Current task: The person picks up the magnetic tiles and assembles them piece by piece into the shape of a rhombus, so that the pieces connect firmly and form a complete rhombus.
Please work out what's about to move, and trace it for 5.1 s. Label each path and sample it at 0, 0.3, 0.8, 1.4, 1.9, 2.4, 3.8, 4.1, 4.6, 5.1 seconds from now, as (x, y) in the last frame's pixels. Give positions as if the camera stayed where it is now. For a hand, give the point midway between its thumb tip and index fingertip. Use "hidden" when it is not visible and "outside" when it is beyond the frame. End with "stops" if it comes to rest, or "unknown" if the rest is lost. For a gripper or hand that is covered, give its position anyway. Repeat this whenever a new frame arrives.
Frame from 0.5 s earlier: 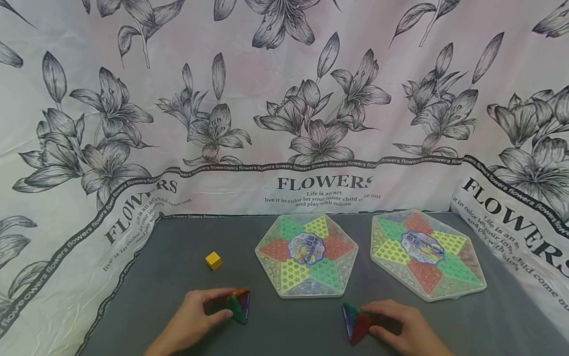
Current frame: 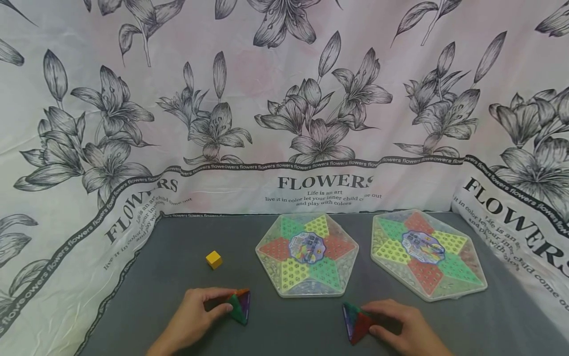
green, orange and purple magnetic tile pyramid: (241, 306) (244, 303) (270, 313) (302, 320) (311, 325) (311, 327) (310, 328) (310, 329) (309, 324) (309, 324)
red, green and purple magnetic tile pyramid: (356, 322) (355, 322) (354, 322) (337, 326) (328, 326) (327, 326) (323, 327) (323, 326) (324, 322) (324, 322)
left hand: (242, 298) (244, 295) (270, 304) (305, 311) (310, 318) (311, 317) (312, 317) (313, 317) (313, 313) (312, 312)
right hand: (368, 316) (367, 316) (366, 317) (351, 321) (341, 321) (339, 319) (335, 311) stops

